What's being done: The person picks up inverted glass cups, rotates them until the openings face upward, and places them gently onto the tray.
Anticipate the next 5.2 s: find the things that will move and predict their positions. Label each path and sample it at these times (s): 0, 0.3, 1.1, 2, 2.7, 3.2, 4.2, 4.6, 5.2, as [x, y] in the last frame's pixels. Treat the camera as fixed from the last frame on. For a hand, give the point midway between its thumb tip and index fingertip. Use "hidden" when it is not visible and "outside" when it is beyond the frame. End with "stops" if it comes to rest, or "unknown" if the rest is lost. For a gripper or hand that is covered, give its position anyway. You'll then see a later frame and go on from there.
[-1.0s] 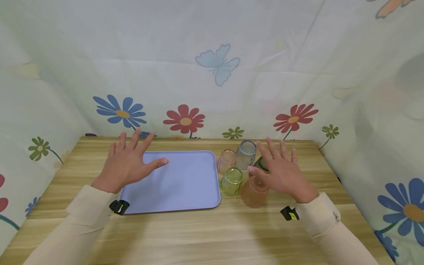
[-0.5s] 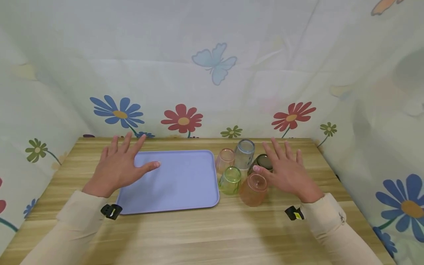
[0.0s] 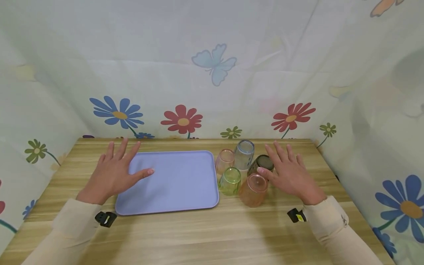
left hand: [143, 156] [142, 159] [136, 172] [125, 174] stops
right hand: [257, 157] [258, 157] [257, 161] [254, 166] [253, 167] [255, 167] [258, 165] [259, 163] [263, 160]

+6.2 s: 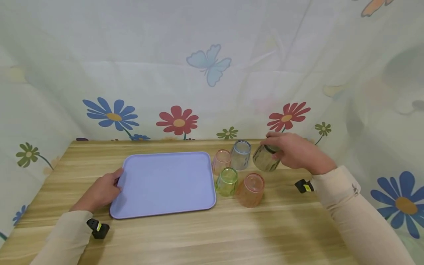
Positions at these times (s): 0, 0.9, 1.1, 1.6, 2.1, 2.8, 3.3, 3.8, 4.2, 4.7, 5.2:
dark smoky gray glass cup: [267, 157] [264, 153] [261, 153] [257, 150] [252, 149] [242, 149] [238, 150] [232, 150] [229, 150] [225, 150] [219, 151]
right hand: [262, 151] [258, 147] [256, 147] [253, 144] [248, 142] [237, 143] [233, 142] [227, 143] [224, 142] [221, 143] [214, 144]

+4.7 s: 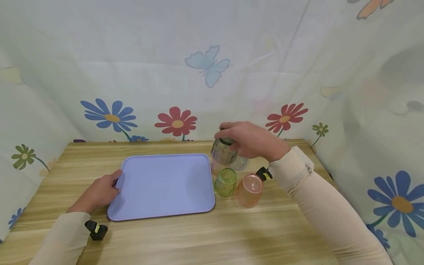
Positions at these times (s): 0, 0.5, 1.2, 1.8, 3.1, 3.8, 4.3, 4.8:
dark smoky gray glass cup: [224, 151] [218, 151] [210, 155] [205, 158] [198, 163] [194, 163] [191, 162] [187, 162]
right hand: [220, 143] [214, 144] [206, 146] [202, 148] [193, 155] [189, 156] [187, 155] [183, 155]

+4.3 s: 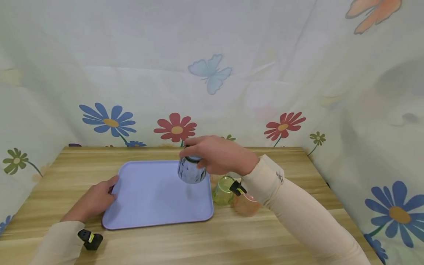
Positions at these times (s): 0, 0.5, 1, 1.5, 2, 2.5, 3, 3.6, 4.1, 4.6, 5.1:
dark smoky gray glass cup: [191, 169] [188, 168] [186, 169] [184, 168] [181, 169] [177, 170] [173, 171] [167, 172] [166, 170] [163, 167] [163, 161]
left hand: [116, 183] [114, 183] [116, 182] [115, 184] [117, 184] [122, 185] [137, 182] [157, 173] [163, 169] [160, 167] [156, 163]
right hand: [187, 161] [183, 161] [181, 162] [179, 162] [176, 162] [172, 164] [168, 165] [162, 166] [161, 163] [165, 161] [172, 156]

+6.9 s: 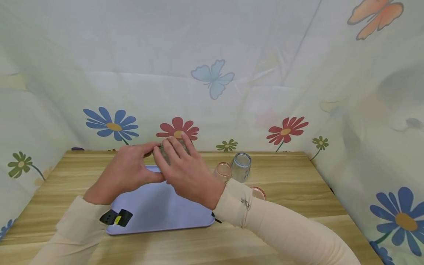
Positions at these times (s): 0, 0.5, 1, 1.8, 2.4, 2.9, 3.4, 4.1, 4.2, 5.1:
dark smoky gray glass cup: [169, 156] [169, 155] [169, 155] [174, 152] [176, 147] [185, 145] [191, 144] [198, 148] [199, 148] [200, 153]
left hand: [163, 160] [164, 157] [162, 152] [164, 144] [169, 138] [179, 136] [187, 136] [192, 140] [193, 140] [195, 147]
right hand: [159, 163] [158, 161] [157, 159] [171, 145] [176, 138] [183, 138] [190, 139] [195, 143] [196, 144] [198, 149]

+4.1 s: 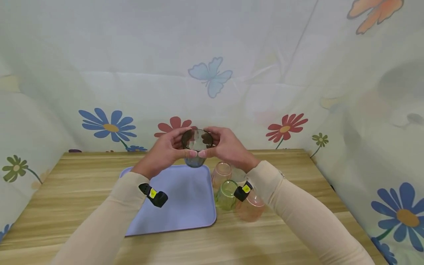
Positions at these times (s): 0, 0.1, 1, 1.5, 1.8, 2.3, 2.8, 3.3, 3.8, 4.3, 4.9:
dark smoky gray glass cup: [197, 147] [197, 148] [198, 153] [199, 158] [198, 160] [199, 162] [198, 163] stops
left hand: [191, 139] [191, 140] [194, 147] [193, 151] [193, 153] [193, 156] [194, 158] stops
right hand: [194, 143] [194, 144] [197, 149] [198, 153] [198, 156] [197, 158] stops

